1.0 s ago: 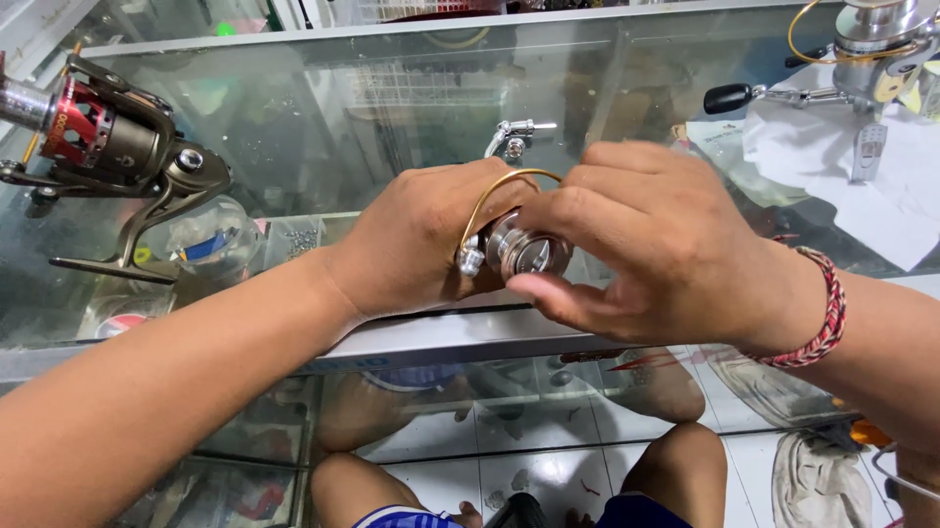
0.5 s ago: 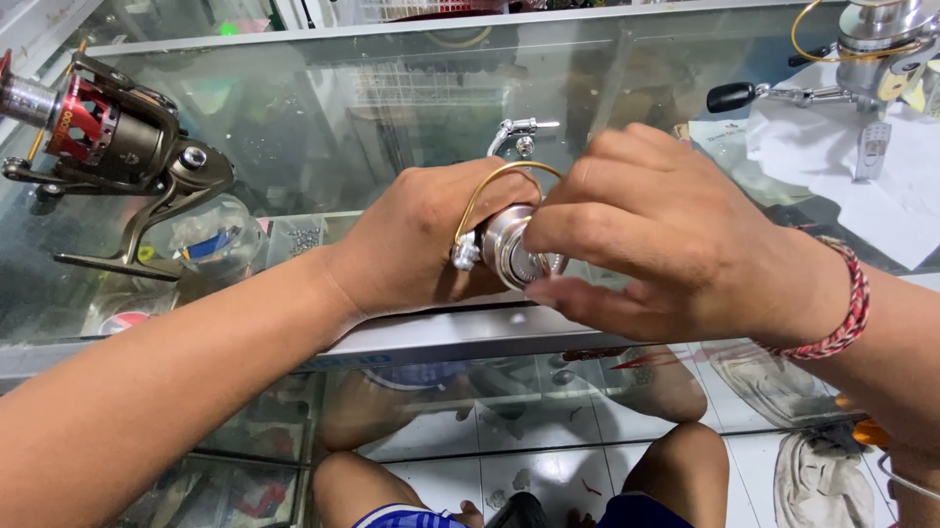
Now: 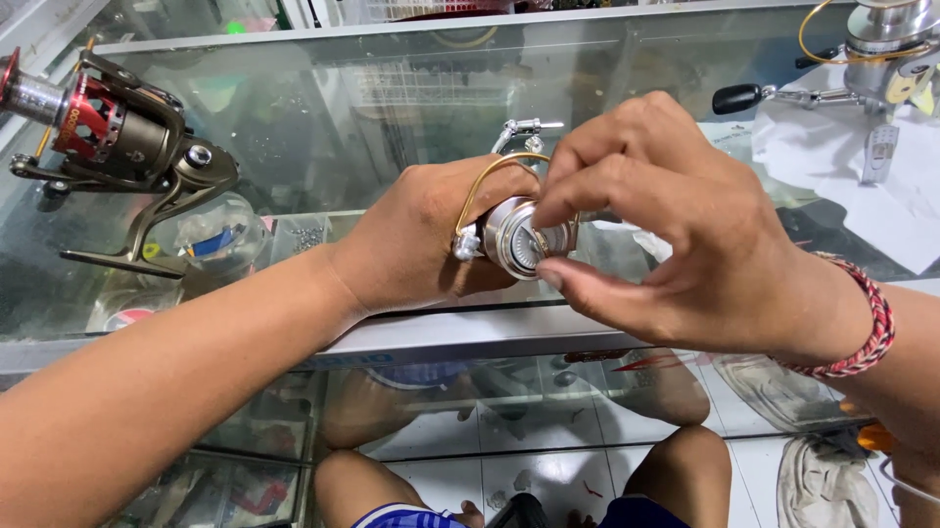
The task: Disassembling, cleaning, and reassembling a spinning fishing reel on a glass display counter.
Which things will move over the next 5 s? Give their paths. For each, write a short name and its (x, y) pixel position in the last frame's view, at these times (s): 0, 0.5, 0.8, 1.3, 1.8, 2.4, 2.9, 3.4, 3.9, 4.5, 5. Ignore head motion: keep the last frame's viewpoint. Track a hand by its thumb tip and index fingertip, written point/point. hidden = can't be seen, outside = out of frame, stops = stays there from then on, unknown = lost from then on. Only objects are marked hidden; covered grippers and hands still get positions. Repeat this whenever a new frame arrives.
round silver drag knob: (532, 243) (538, 255) (528, 258) (531, 258) stops
left hand: (536, 266)/(535, 209) (529, 260)/(527, 217) (532, 265)/(540, 217) (537, 263)/(538, 220) (536, 262)/(537, 221) (532, 258)/(540, 219) (522, 255)/(535, 225) stops
right hand: (530, 258)/(542, 221) (576, 253)/(538, 278) (545, 249)/(533, 264) (568, 238)/(550, 245) (548, 253)/(560, 247) (590, 241)/(551, 245) (536, 273)/(545, 267) (547, 253)/(555, 259) (564, 242)/(567, 254) (528, 268)/(557, 251) (526, 267)/(555, 250)

